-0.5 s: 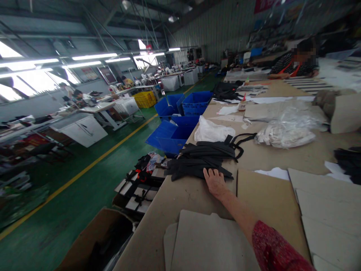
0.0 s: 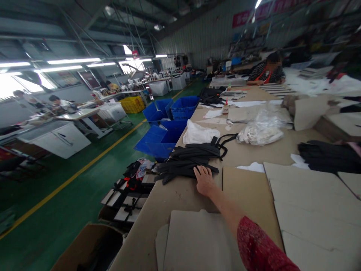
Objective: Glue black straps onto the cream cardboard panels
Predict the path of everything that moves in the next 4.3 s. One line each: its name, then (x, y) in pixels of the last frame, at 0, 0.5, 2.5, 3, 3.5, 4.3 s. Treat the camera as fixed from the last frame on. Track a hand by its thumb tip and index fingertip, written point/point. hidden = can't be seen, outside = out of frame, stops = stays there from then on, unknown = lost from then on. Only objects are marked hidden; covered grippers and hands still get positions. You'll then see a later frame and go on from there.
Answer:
stack of cardboard panels: (195, 245) (195, 245) (195, 245) (195, 245) (195, 245) outside
cream cardboard panel: hidden (207, 242) (231, 173) (231, 171) (235, 177) (235, 177)
right hand: (200, 182)/(195, 168) (212, 194)/(211, 183) (254, 173)/(258, 174) (252, 174)/(257, 173) (246, 221)/(243, 213) outside

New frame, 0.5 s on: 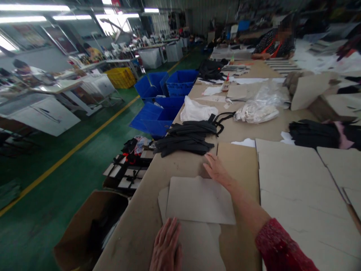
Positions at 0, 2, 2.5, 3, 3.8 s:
stack of cardboard panels: (195, 239) (195, 239) (195, 239) (195, 239) (171, 268)
cream cardboard panel: (200, 200) (224, 149) (224, 148) (227, 151) (227, 151)
right hand: (206, 165)/(205, 157) (245, 149)/(248, 150) (243, 149)/(247, 149) (233, 184)/(232, 179) (181, 250)/(189, 221)

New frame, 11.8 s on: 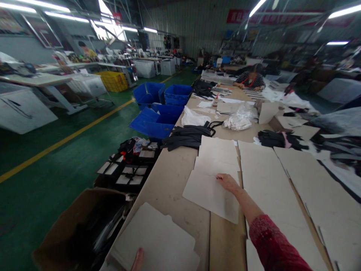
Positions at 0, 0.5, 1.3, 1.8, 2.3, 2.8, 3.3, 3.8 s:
stack of cardboard panels: (162, 252) (162, 255) (153, 260) (152, 265) outside outside outside outside
cream cardboard panel: hidden hidden (197, 225) (207, 223) (201, 229) stops
cream cardboard panel: hidden hidden hidden hidden hidden (191, 266) (198, 269) (198, 269)
right hand: (217, 180)/(216, 181) (198, 202)/(196, 198) (206, 205)/(203, 205) (209, 204)/(205, 196) (174, 250)/(178, 248) (207, 230)/(209, 233) (177, 254)/(177, 242) outside

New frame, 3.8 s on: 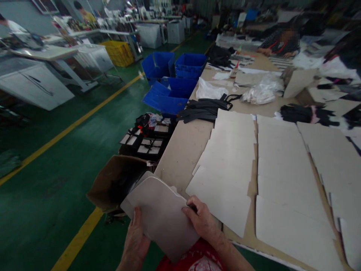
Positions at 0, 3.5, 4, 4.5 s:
stack of cardboard panels: (162, 217) outside hidden hidden
right hand: (187, 207)/(189, 209) outside unknown

